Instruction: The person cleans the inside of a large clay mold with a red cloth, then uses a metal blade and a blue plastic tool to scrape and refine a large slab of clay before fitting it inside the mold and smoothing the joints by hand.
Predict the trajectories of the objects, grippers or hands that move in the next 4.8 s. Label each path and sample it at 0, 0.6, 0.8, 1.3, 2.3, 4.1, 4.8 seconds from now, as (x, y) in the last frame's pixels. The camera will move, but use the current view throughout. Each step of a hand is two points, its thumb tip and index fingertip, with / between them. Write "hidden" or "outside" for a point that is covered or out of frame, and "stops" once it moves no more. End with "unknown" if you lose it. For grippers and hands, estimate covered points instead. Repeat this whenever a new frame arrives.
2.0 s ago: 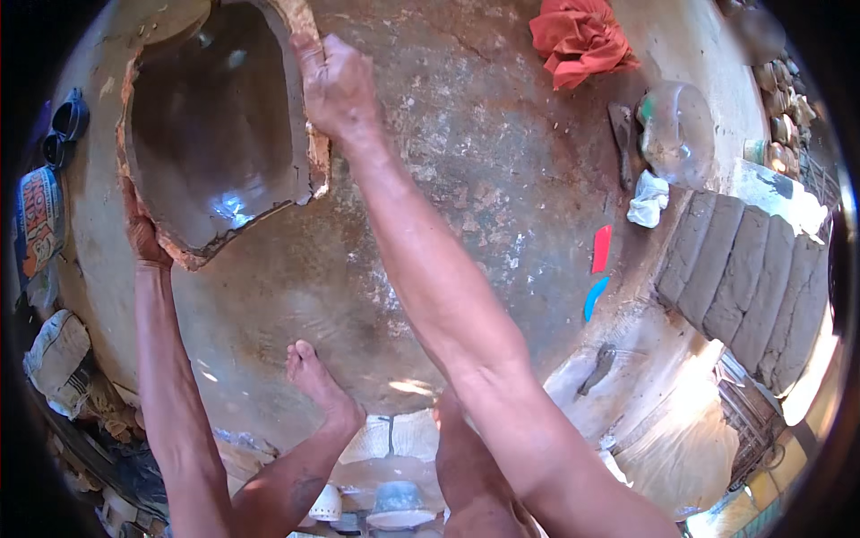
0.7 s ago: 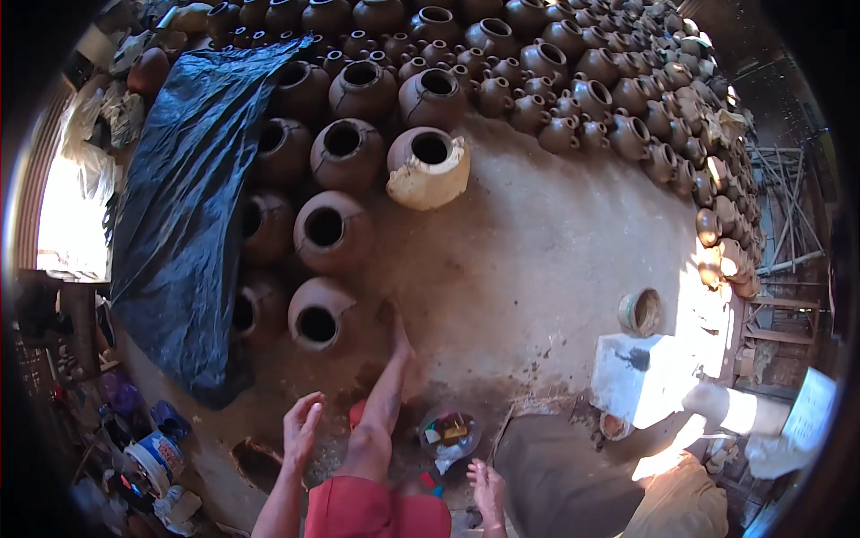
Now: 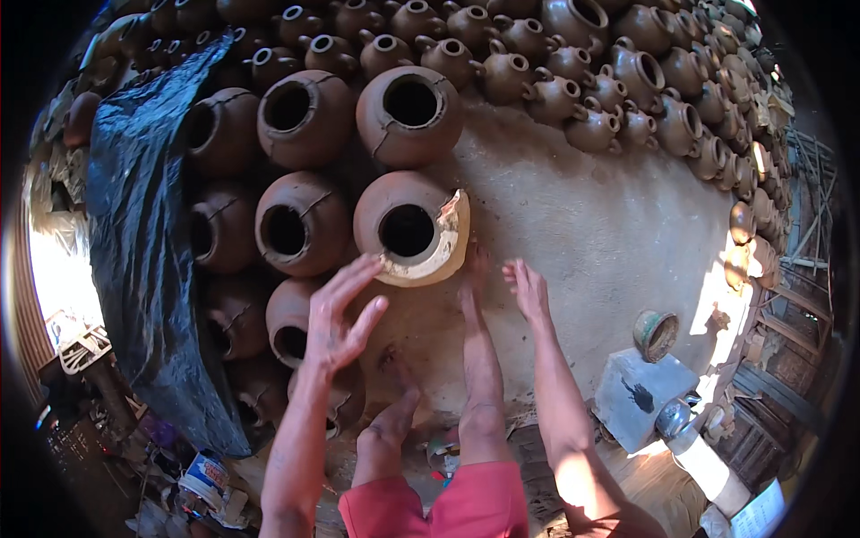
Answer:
empty orange-stained mold half: (433, 253) (430, 271) (434, 273) (436, 279) (470, 280) (442, 322) (465, 398)
left hand: (383, 302)/(380, 265) (438, 206)/(447, 193) (441, 209)/(452, 193) (441, 213)/(451, 197) (419, 182)/(410, 160) (422, 337)/(403, 329) (486, 408)/(475, 406)
right hand: (519, 260)/(508, 264) (450, 181)/(441, 189) (447, 188)/(440, 196) (440, 188)/(436, 201) (460, 177)/(447, 192) (506, 293)/(509, 269) (497, 346)/(495, 317)

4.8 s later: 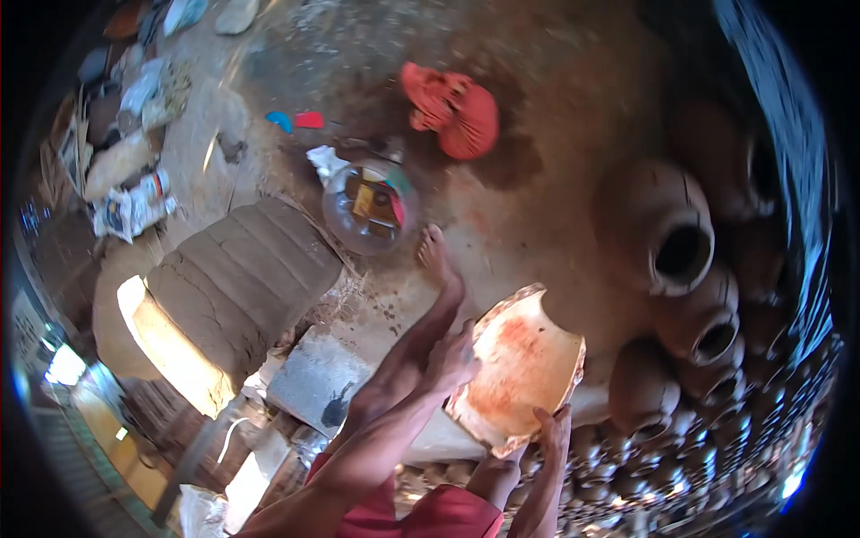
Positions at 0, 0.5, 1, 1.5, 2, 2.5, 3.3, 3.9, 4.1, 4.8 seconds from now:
empty orange-stained mold half: (517, 370) (373, 167) (305, 15) (323, 62) (334, 51) (304, 67) (313, 73) (338, 56) (373, 31) (372, 30)
left hand: (474, 360)/(469, 329) (312, 263)/(300, 231) (289, 94)/(270, 96) (317, 117)/(306, 120) (310, 107)/(295, 113) (318, 104)/(301, 113) (317, 42)/(359, 48) (356, 14)/(389, 27) outside outside
right hand: (538, 409)/(552, 405) (483, 165)/(525, 133) outside (343, 28)/(355, 7) (383, 18)/(392, 5) (321, 8)/(329, 1) (278, 97)/(272, 112) (298, 82)/(294, 97) (327, 64)/(324, 80) (440, 133)/(455, 149)

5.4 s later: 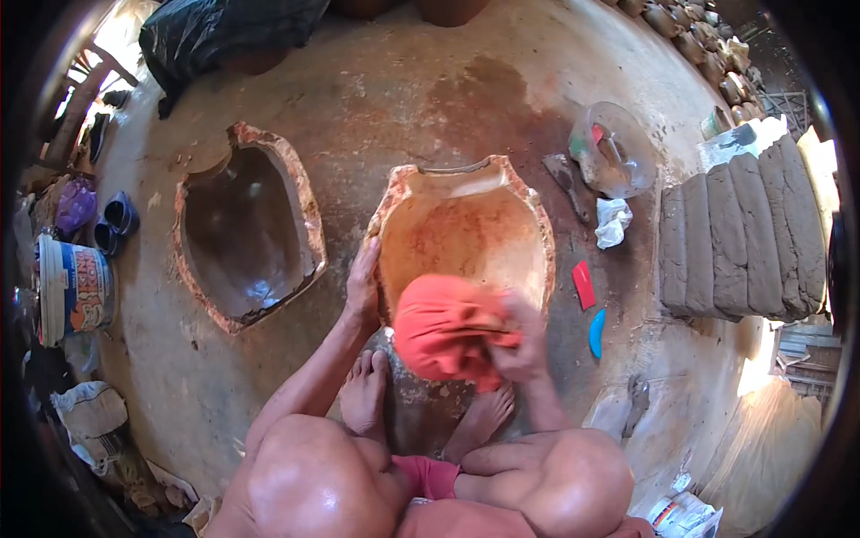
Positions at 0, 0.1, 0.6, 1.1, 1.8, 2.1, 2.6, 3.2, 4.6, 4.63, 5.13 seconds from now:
empty orange-stained mold half: (464, 249) (452, 257) (468, 260) (471, 269) (487, 263) (482, 265) (483, 262) (479, 262) (455, 263) (455, 262) (462, 262)
red cloth bundle: (450, 331) (424, 338) (427, 272) (467, 224) (521, 287) (474, 323) (469, 252) (466, 190) (388, 119) stops
red plastic scraper: (583, 284) (583, 284) (583, 284) (583, 284) (583, 284) (583, 284) (583, 284) (583, 284) (574, 274) (575, 273) (634, 239)
left hand: (368, 243)/(388, 234) (360, 240)/(382, 230) (350, 233)/(397, 227) (401, 219)/(406, 205) (439, 220)/(424, 197) (410, 225)/(414, 206) (396, 231)/(403, 223) (415, 272)/(403, 225) (365, 267)/(360, 237) (366, 268)/(361, 239) (379, 402)/(331, 367)
right hand: (476, 333)/(489, 306) (456, 342)/(461, 315) (443, 277)/(451, 261) (472, 250)/(489, 227) (520, 304)/(532, 286) (489, 336)/(497, 316) (479, 261)/(492, 242) (470, 219)/(491, 191) (570, 291)/(578, 277) (572, 290)/(577, 277) (624, 252)/(623, 250)

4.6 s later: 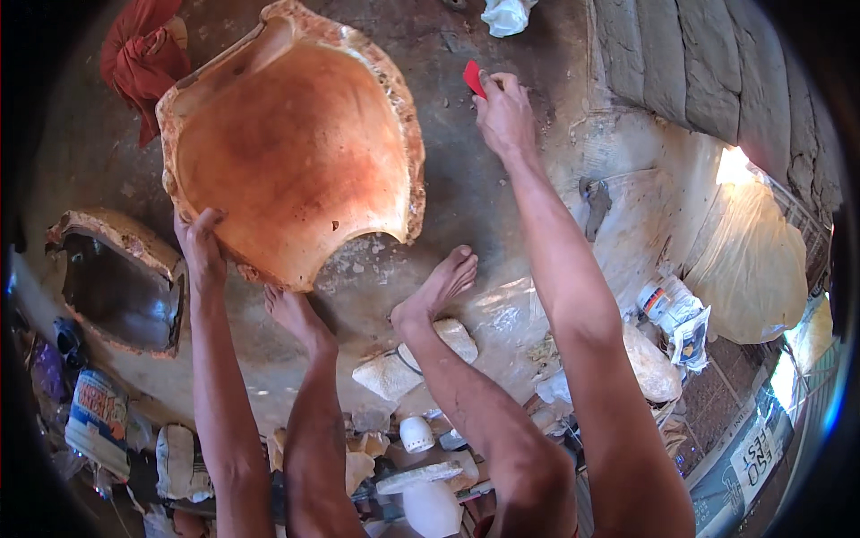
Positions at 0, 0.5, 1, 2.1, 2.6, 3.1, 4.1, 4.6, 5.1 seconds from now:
empty orange-stained mold half: (292, 148) (283, 169) stops
red plastic scraper: (474, 78) (542, 41) outside hidden hidden hidden hidden hidden hidden
left hand: (216, 213)/(200, 180) (287, 354)/(242, 334) (426, 334)/(394, 318) unknown
right hand: (479, 98)/(484, 77) (539, 52)/(538, 48) outside unknown

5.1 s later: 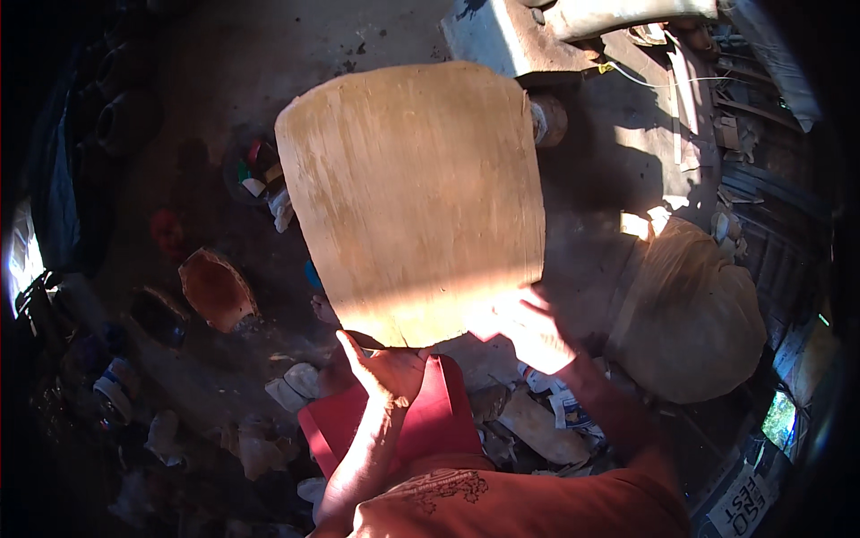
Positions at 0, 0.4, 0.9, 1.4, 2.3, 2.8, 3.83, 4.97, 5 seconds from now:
red plastic scraper: (484, 324) (455, 74) (503, 310) (379, 320) (290, 257) stops
long bow-shaped wire clay cutter: hidden hidden hidden hidden hidden (495, 182) (586, 269) (692, 128) (649, 122)
left hand: (338, 335)/(390, 303) (329, 332)/(381, 310) (306, 326)/(333, 298) (301, 331)/(351, 296) (264, 321)/(262, 298) (296, 286)/(297, 270) (760, 281)/(754, 263) (635, 446)/(654, 403) (632, 471)/(669, 421)
right hand: (505, 329)/(494, 318) (505, 85)/(491, 82) (517, 317)/(514, 313) (376, 360)/(370, 339) (403, 305)/(409, 297) (495, 254)/(494, 254) (546, 442)/(561, 416) (693, 384)/(705, 357) (689, 381)/(707, 351)

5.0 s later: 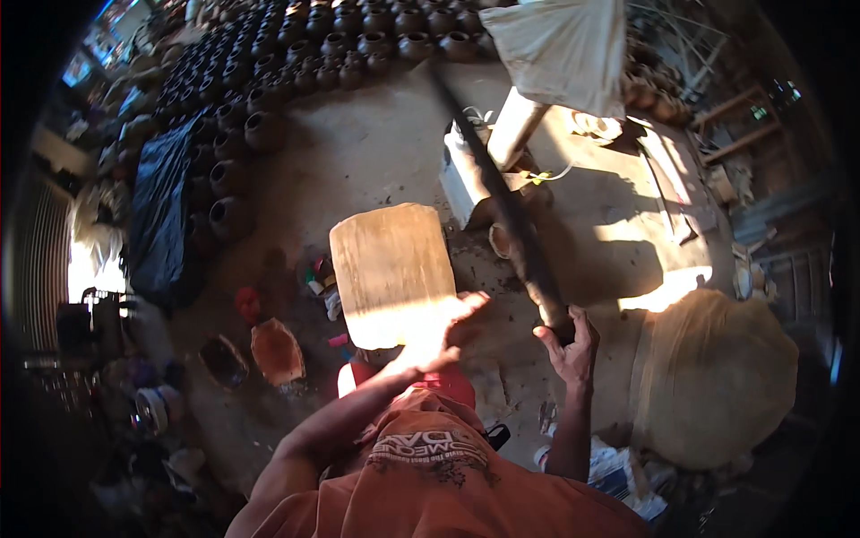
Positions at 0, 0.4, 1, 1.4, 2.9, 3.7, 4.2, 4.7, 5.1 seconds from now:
long bow-shaped wire clay cutter: (504, 202) (422, 269) (402, 251) (380, 264) (406, 271) (413, 289) (422, 344) (427, 382) (434, 405)
left hand: (467, 352)/(478, 314) (332, 272)/(332, 248) (317, 253)/(316, 237) (301, 259)/(306, 247) (323, 262)/(328, 251) (329, 286)/(332, 276) (336, 340)/(342, 328) (347, 365)/(350, 358) (360, 381)/(362, 371)
right hand: (542, 325)/(569, 311) (492, 273)/(503, 241) (470, 215)/(454, 199) (449, 219)/(434, 208) (475, 232)/(463, 220) (490, 259)/(484, 253) (504, 316)/(500, 310) (508, 371)/(506, 363) (522, 405)/(521, 396)

